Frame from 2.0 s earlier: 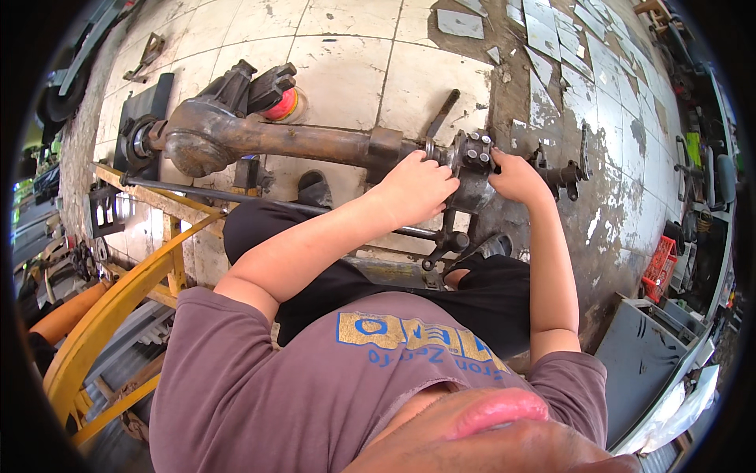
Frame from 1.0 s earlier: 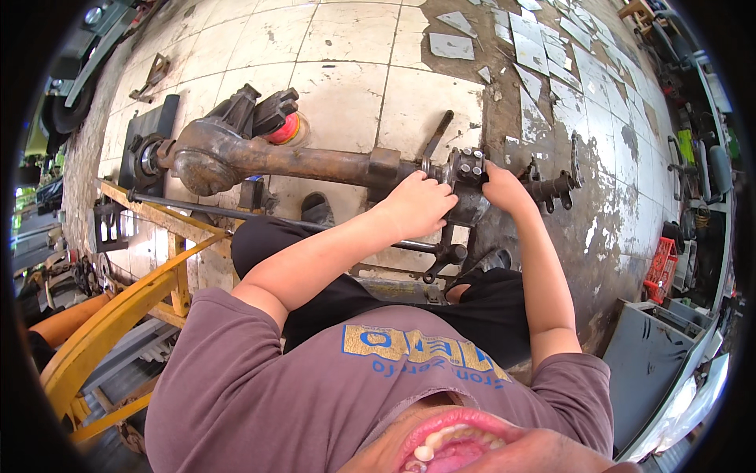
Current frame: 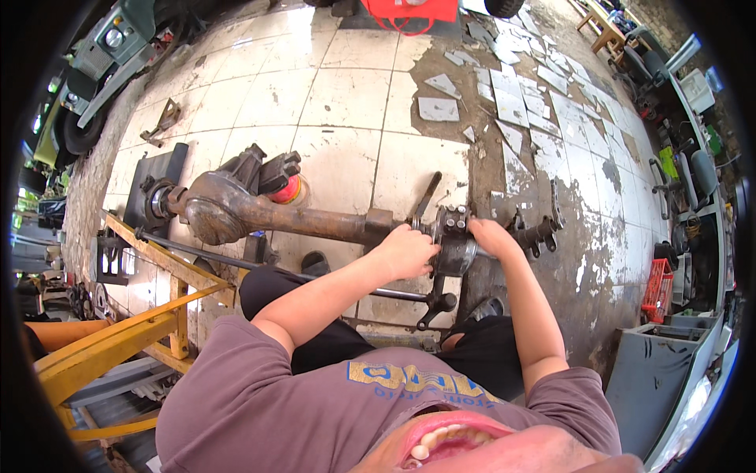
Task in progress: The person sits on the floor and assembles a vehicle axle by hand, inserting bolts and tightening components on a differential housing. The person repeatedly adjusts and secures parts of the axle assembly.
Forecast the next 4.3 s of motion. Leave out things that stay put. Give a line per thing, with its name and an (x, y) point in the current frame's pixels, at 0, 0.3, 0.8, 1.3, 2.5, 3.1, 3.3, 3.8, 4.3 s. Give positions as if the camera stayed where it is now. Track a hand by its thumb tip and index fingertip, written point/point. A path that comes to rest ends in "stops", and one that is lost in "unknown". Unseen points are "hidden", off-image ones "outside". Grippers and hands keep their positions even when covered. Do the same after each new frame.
right hand: (471, 230)/(474, 231) (470, 225)/(473, 227) (472, 226)/(472, 225) (468, 213)/(477, 228) stops

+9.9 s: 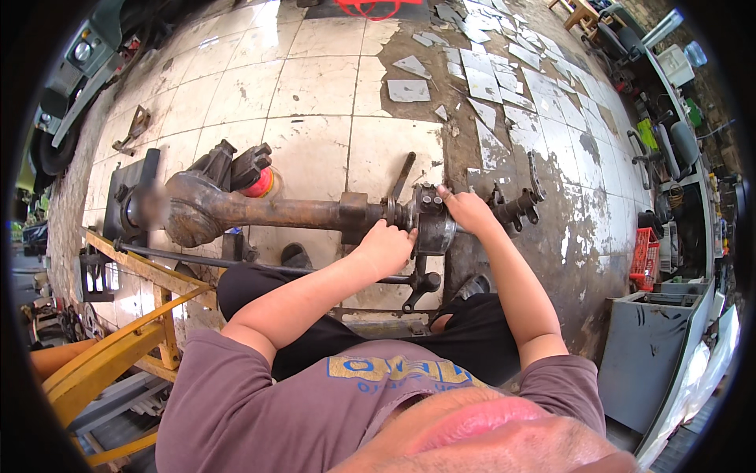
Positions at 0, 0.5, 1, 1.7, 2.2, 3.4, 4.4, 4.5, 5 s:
dark sandpaper sheet: hidden hidden hidden hidden hidden hidden (416, 166) (420, 175) (415, 189)
left hand: (400, 253)/(411, 231) (401, 252)/(411, 232) (400, 252)/(412, 231) (399, 251)/(412, 231) (399, 253)/(412, 231) (387, 218)/(402, 195) (408, 169)/(405, 147) (415, 176)/(412, 153) (416, 180)/(418, 169)
right hand: (439, 189)/(454, 209) (439, 188)/(453, 209) (439, 190)/(454, 209) (439, 188)/(455, 209) (438, 189)/(454, 210) (458, 205)/(453, 200) (437, 161)/(438, 137) (441, 166)/(441, 141) (434, 177)/(435, 158)

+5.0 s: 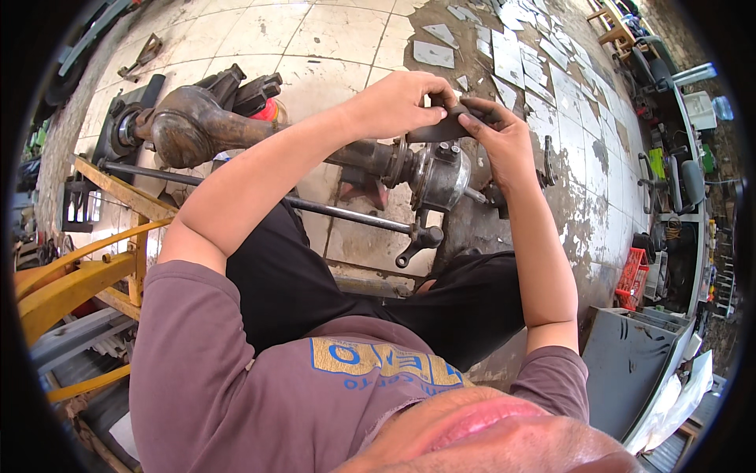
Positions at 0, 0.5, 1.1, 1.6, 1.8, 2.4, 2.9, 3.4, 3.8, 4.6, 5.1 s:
dark sandpaper sheet: (438, 127) (442, 132) (447, 130) (439, 137) (443, 128) (459, 108) (453, 120) (454, 144) (485, 127) hidden hidden
left hand: (443, 115)/(447, 106) (446, 115)/(451, 103) (450, 107)/(455, 99) (449, 102)/(444, 92) (450, 95)/(444, 86) (433, 106)/(443, 88) (455, 122)/(453, 89) (447, 137)/(460, 135) (441, 148)/(452, 133) (416, 174)/(424, 158) (411, 171)/(418, 153)
right hand: (461, 118)/(464, 102) (461, 117)/(462, 107) (461, 113)/(460, 103) (456, 125)/(452, 106) (458, 123)/(454, 103) (480, 113)/(475, 95) (459, 131)/(453, 120) (450, 144)/(442, 127) (489, 134)/(473, 119) (467, 156)/(456, 152) (469, 153)/(458, 149)

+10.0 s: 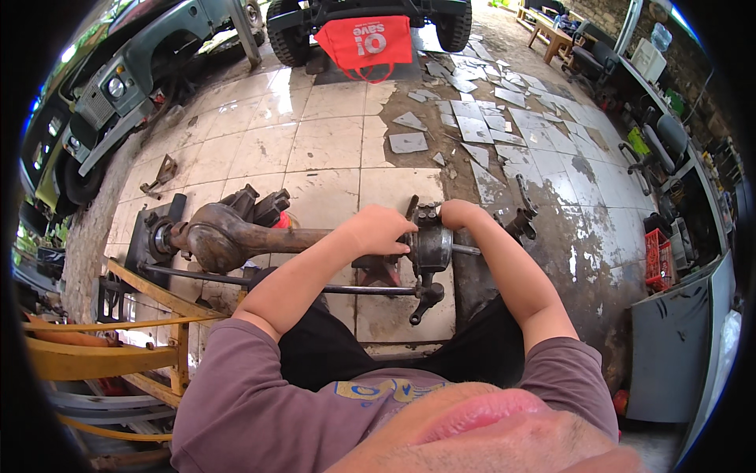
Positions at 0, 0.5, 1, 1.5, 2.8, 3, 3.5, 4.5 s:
left hand: (406, 251)/(415, 232) (407, 255)/(415, 235) (402, 253)/(409, 234) (394, 298)/(400, 280) (395, 244)/(394, 226) stops

